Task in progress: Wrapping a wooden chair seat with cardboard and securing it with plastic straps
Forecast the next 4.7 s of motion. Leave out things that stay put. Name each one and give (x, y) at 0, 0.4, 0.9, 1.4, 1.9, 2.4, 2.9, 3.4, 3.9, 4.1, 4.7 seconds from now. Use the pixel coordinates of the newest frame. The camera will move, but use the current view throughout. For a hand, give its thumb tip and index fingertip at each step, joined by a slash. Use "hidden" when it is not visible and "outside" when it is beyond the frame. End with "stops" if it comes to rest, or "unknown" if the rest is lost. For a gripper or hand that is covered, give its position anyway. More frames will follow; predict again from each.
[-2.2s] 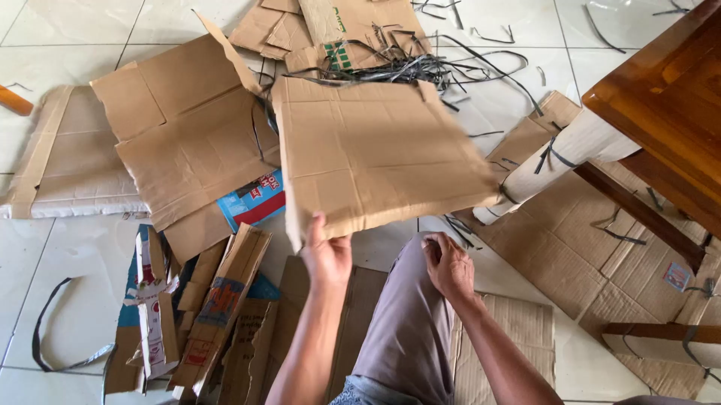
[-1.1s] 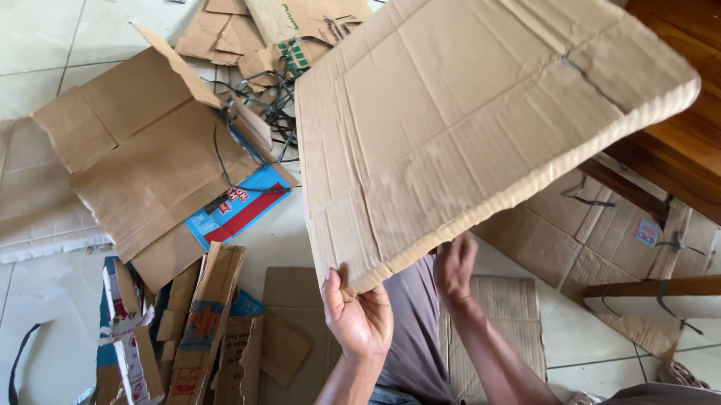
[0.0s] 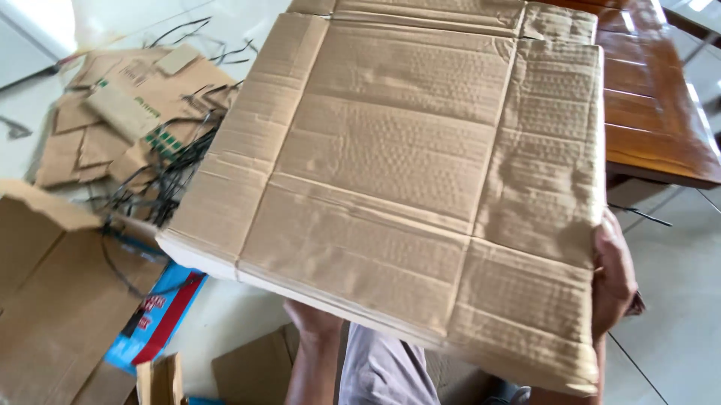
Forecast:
creased brown cardboard sheet: (406, 174) (485, 152) (492, 135) (506, 135) (493, 114) (500, 121) (497, 113) (495, 109) (497, 108) (497, 109) (489, 105)
left hand: (289, 274)/(303, 254) (334, 259)/(330, 237) (351, 260)/(344, 247) (367, 249)/(368, 249) (364, 229)/(360, 218) (420, 257)/(409, 238) (422, 237)/(449, 181) (424, 212)/(449, 185) (423, 208)/(448, 186) (423, 195)/(446, 177) (427, 208)/(447, 185)
right hand: (594, 235)/(578, 201) outside outside outside (541, 254)/(561, 219) (459, 262)/(461, 198) (478, 256)/(461, 194) (518, 251)/(516, 204) (528, 245)/(517, 211) (529, 246)/(518, 213) (638, 195)/(690, 167)

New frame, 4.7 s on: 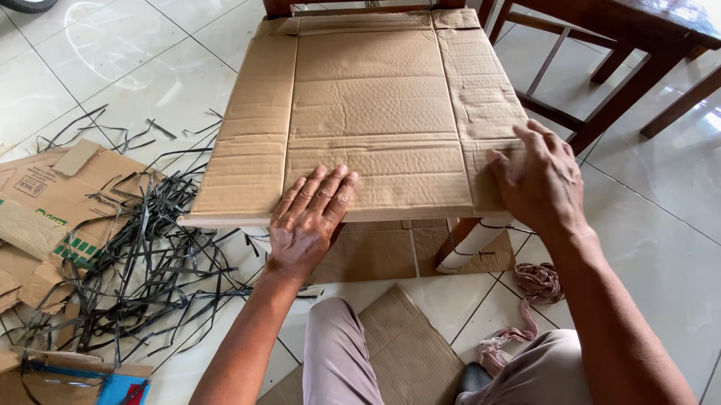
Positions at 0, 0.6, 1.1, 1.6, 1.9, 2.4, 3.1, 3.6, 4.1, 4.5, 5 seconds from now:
creased brown cardboard sheet: (372, 110) (367, 111) (363, 116) (367, 115) (367, 116) (365, 121) (373, 125) stops
left hand: (346, 197)/(355, 174) (372, 248)/(347, 173) (251, 139)/(213, 143) (234, 122)/(212, 142) (230, 119)/(209, 139) (220, 115)/(209, 143) (230, 125)/(217, 146) (223, 121)/(215, 144) (227, 122)/(214, 146) (229, 121)/(215, 112) (329, 224)/(360, 192)
right hand: (492, 155)/(519, 130) (517, 130)/(535, 148) (514, 124)/(530, 148) (522, 125)/(527, 152) (523, 135)/(529, 164) (524, 151)/(528, 175) (526, 148)/(520, 171) (527, 165)/(525, 199) (497, 158)/(519, 126) (399, 244)/(391, 179) (401, 256)/(380, 190)

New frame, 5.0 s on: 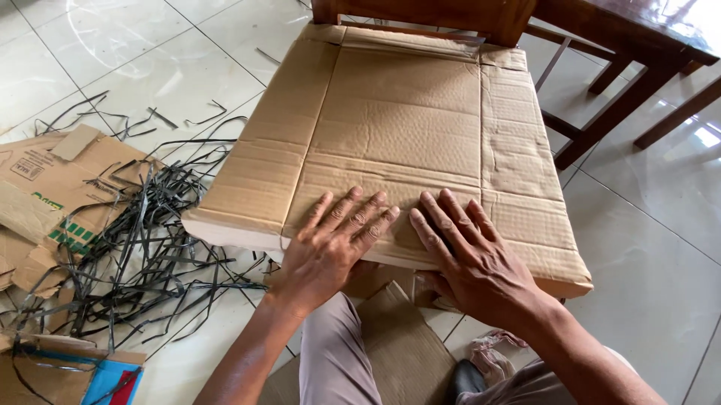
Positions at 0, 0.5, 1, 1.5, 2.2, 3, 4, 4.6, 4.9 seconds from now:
creased brown cardboard sheet: (399, 137) (398, 140) (237, 222) stops
black plastic strap: (30, 387) (30, 387) (30, 387) (30, 387) (30, 387) (30, 387) (30, 387) (30, 387) outside
left hand: (357, 238)/(393, 210) (371, 230)/(395, 209) (384, 273)/(378, 247) (315, 341)/(314, 318) (301, 371)/(282, 354) outside (248, 397)/(241, 390) (164, 384)/(161, 385) (175, 381)/(166, 378)
right hand: (429, 275)/(417, 210) (432, 258)/(417, 214) (407, 279)/(411, 220) (330, 366)/(304, 348) (333, 361)/(316, 366) (265, 387)/(250, 374) (256, 383)/(248, 371) (251, 380)/(245, 371) (248, 381)/(245, 371)

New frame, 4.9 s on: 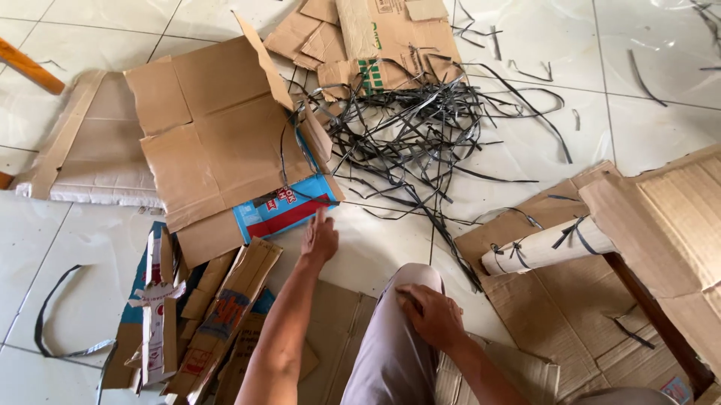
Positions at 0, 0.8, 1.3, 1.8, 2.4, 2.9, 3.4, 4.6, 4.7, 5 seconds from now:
black plastic strap: (286, 180) (357, 255) (383, 270) (416, 311) (500, 340) outside outside outside outside outside
left hand: (333, 231)/(329, 223) (401, 297)/(406, 288) (435, 318)/(434, 308) (497, 373)/(499, 367) (540, 376)/(536, 370) (534, 245)/(542, 245) (535, 150)/(537, 144) outside outside outside
right hand: (401, 301)/(399, 290) (408, 297)/(414, 288) (452, 293)/(445, 302) (594, 369)/(606, 379) outside outside outside outside outside outside

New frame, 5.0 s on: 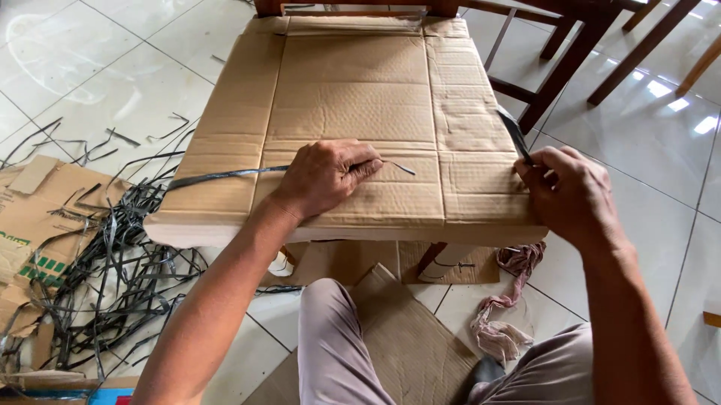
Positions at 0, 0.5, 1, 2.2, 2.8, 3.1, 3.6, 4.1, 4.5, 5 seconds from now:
black plastic strap: (220, 175) (241, 182) (248, 188) (249, 183) (312, 271) (393, 311) (369, 323) (372, 318) (347, 308) (331, 278)
left hand: (379, 165)/(370, 164) (458, 160)/(453, 162) (486, 165)/(480, 172) (557, 250)/(548, 243) (530, 324)/(526, 322) (511, 362)/(507, 359) (497, 330)/(477, 297) (486, 328)/(487, 327) (387, 294)/(393, 295) (277, 328)/(283, 316)
right hand: (525, 169)/(528, 167) (548, 196)/(548, 192) (550, 194)/(547, 191) (552, 239)/(555, 235) (547, 282)/(556, 284) (581, 259)/(575, 257) (506, 292)/(517, 299) (479, 302)/(482, 300) (438, 320)/(425, 289) (417, 274)/(421, 275)

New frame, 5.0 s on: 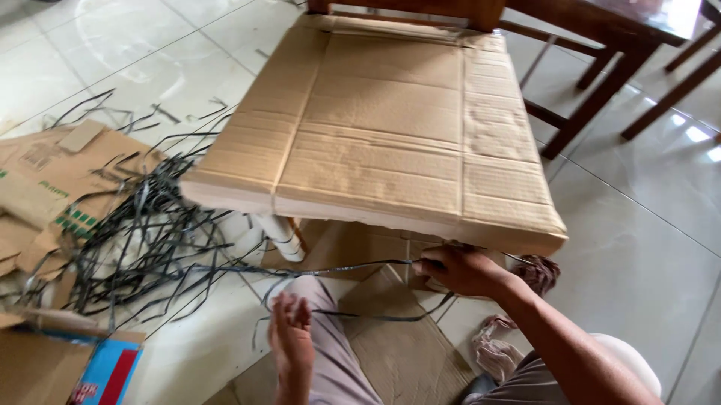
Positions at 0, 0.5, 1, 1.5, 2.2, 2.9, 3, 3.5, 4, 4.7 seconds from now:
black plastic strap: (338, 268) (301, 318) (224, 363) (197, 377) stops
black plastic strap: hidden hidden hidden hidden hidden (127, 262) (130, 261) (123, 279) (186, 266) (344, 284)
left hand: (281, 302)/(288, 293) (285, 318)/(300, 309) (188, 391)/(177, 384) (214, 372)/(171, 380) (214, 371)/(172, 384) (212, 367)/(174, 377) (212, 366)/(174, 377) (207, 368)/(173, 368) (212, 372)/(189, 363) (312, 266)/(321, 266)
right hand: (421, 268)/(426, 271) (348, 317)/(359, 319) (298, 312)/(293, 306) (260, 309)/(260, 295) (238, 305)/(244, 296) (125, 334)/(112, 323) (128, 333)/(117, 324) (160, 351)/(155, 346) (251, 335)/(236, 328) (423, 277)/(414, 279)

